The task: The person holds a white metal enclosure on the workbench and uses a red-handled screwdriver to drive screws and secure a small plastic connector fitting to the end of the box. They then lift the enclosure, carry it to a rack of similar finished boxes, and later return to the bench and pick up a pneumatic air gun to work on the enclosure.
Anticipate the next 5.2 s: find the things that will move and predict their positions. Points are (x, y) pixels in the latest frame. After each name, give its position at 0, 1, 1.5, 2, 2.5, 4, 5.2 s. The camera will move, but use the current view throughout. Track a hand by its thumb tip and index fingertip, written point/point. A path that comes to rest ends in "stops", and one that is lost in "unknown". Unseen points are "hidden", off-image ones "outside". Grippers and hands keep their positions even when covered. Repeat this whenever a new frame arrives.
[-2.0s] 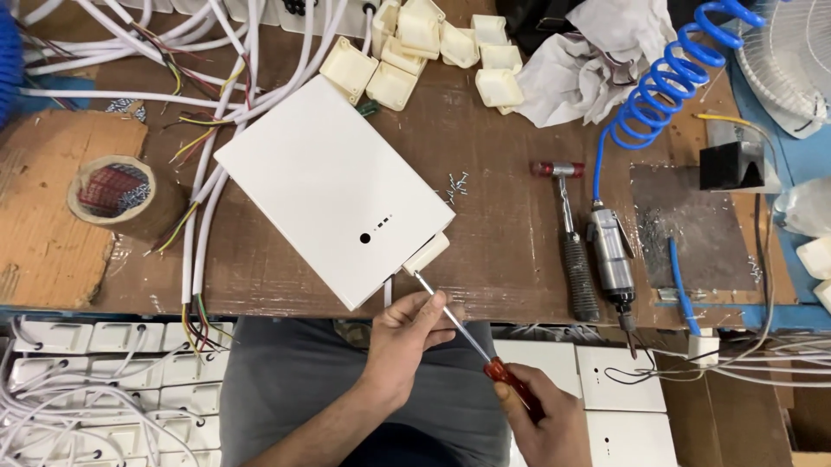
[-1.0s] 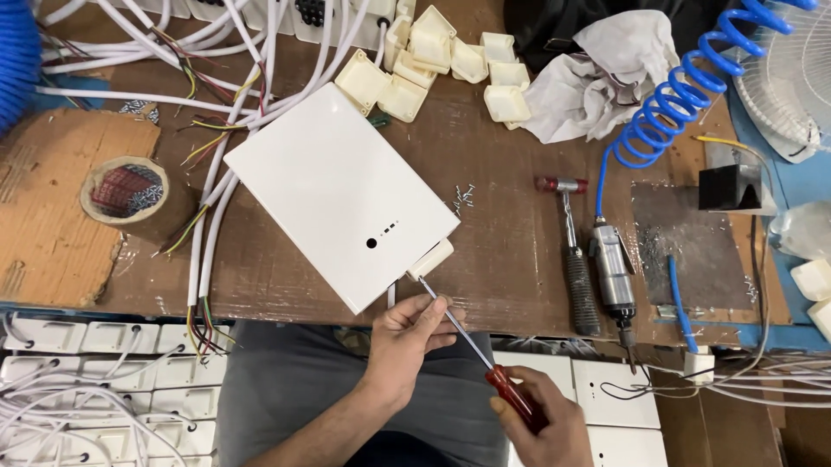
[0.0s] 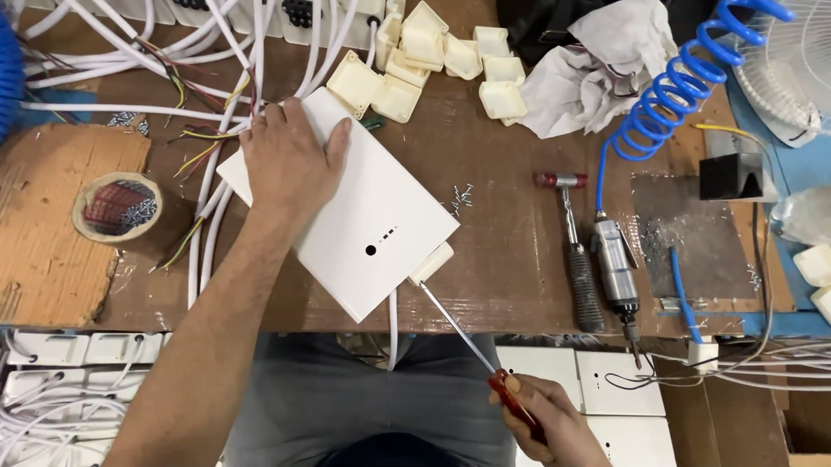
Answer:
red-handled screwdriver: (483, 361) (488, 352) (490, 353) (492, 350) (492, 345) (488, 347) (484, 350)
right hand: (506, 391)/(500, 391) (502, 383)/(518, 366) (503, 380)/(523, 364) (508, 383)/(515, 368) (502, 379)/(512, 361) (497, 386)/(514, 375) (498, 375)/(503, 360)

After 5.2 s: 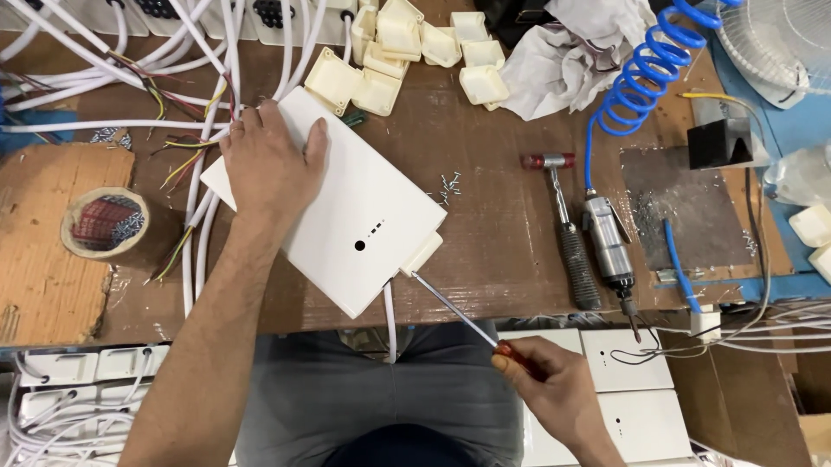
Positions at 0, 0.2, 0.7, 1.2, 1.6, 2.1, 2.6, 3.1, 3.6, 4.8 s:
white metal enclosure with cable: (326, 201) (327, 202) (323, 202) (326, 198) (328, 201) (324, 198) (328, 200) (331, 197) (336, 200) (342, 231)
red-handled screwdriver: (486, 337) (486, 342) (483, 343) (483, 338) (484, 337) (482, 337) (494, 330) (504, 313) (499, 313) (489, 368)
left hand: (321, 129)/(269, 110) (322, 127)/(269, 106) (320, 126)/(267, 105) (323, 126)/(272, 106) (318, 125)/(264, 104) (320, 124)/(264, 100) (323, 129)/(271, 106) (323, 129)/(284, 116) (328, 132)/(288, 125) (358, 166)/(319, 136)
right hand: (501, 361)/(505, 346) (507, 356)/(498, 370) (510, 351)/(508, 377) (507, 355)/(503, 375) (500, 361)/(510, 350) (492, 363)/(512, 343) (512, 365)/(520, 371) (517, 348)/(524, 330) (504, 340)/(511, 321) (500, 397)/(508, 384)

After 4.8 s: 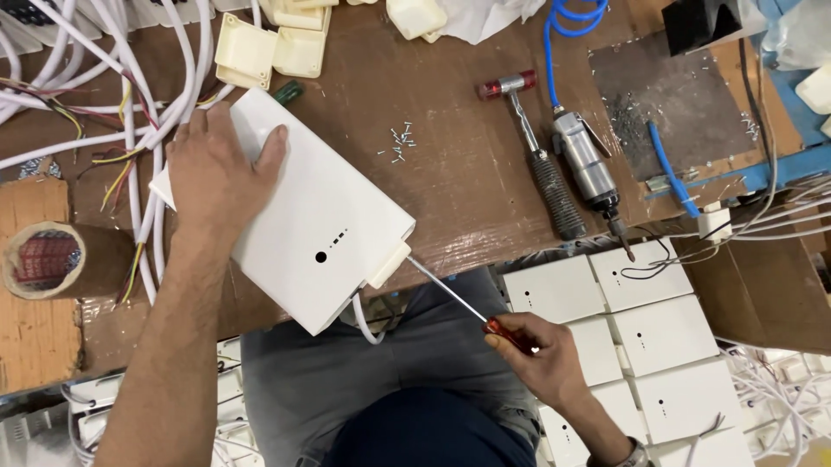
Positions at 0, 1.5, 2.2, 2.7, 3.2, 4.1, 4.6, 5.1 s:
red-handled screwdriver: (475, 314) (476, 314) (474, 296) stops
left hand: (280, 137)/(226, 113) (274, 129)/(211, 101) (273, 136)/(210, 110) stops
right hand: (490, 340)/(497, 325) (491, 322)/(489, 330) (486, 330)/(495, 326) (498, 312)/(496, 322) (505, 297)/(502, 319) (495, 311)/(506, 300) stops

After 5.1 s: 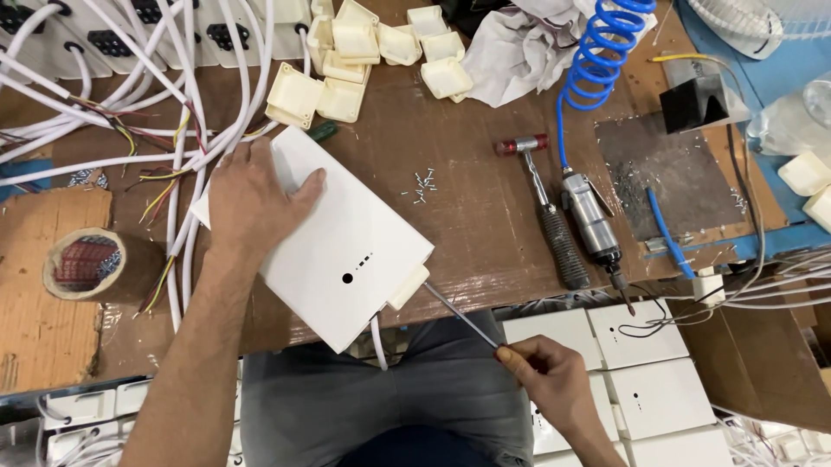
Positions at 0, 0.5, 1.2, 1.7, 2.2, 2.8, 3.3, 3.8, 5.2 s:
red-handled screwdriver: (486, 337) (486, 336) (488, 335) (488, 334) (483, 332) (485, 331) (485, 329) (497, 336) (508, 204)
left hand: (320, 176)/(265, 149) (318, 176)/(267, 155) (316, 176)/(260, 149) (317, 175)/(263, 142) (315, 173)/(261, 143) (315, 180)/(260, 144) (316, 182)/(259, 145) (317, 180)/(260, 150) (302, 173)/(254, 155)
right hand: (505, 353)/(510, 351) (500, 362)/(515, 349) (506, 346)/(510, 351) (501, 353)/(510, 337) (500, 357)/(511, 341) (499, 346)/(509, 331) (493, 352)/(507, 330) (501, 332)/(491, 354) (386, 301)/(416, 252)

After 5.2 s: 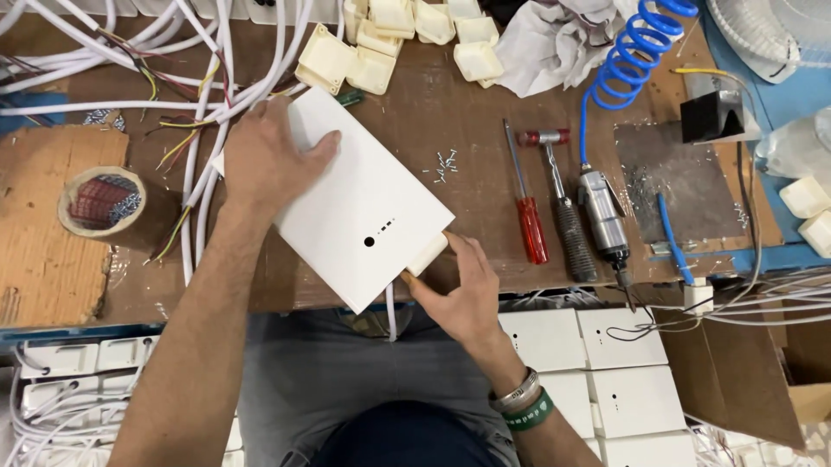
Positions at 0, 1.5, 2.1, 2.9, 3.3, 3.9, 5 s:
white metal enclosure with cable: (336, 197) (326, 200) (381, 274) (787, 382) (724, 460) outside outside
left hand: (336, 138)/(290, 113) (309, 290)/(277, 255) (338, 306)/(306, 275) (690, 295)/(714, 314) (639, 382)/(637, 409) (566, 342)/(557, 345) (594, 380)/(567, 418)
right hand: (405, 275)/(441, 230) (404, 232)/(428, 218) (469, 335)/(475, 289) outside outside outside unknown

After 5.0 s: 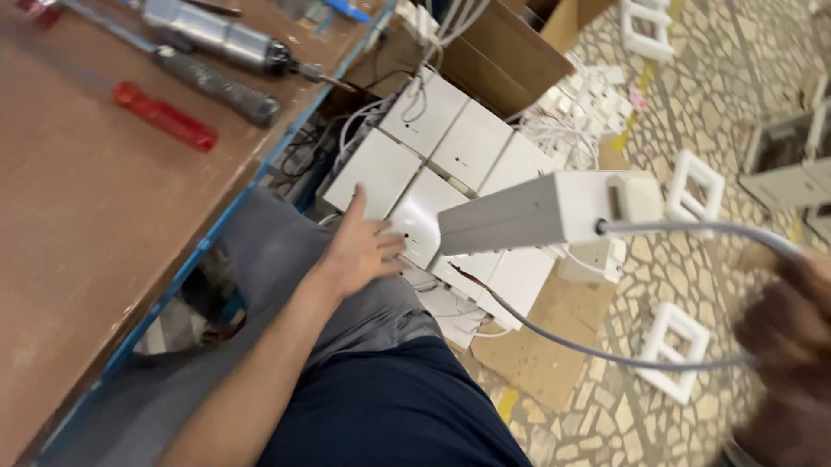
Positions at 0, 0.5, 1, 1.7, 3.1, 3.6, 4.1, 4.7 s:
white metal enclosure with cable: (510, 222) (489, 221) (471, 212) (448, 212) (415, 198) (420, 192) (420, 186) (439, 180)
left hand: (356, 188)/(389, 226) (399, 224)/(432, 226) (408, 269)/(383, 203) (397, 268)/(367, 202) (353, 205)/(386, 213) (351, 204)/(387, 215) (350, 205)/(388, 213) (346, 217)/(379, 225)

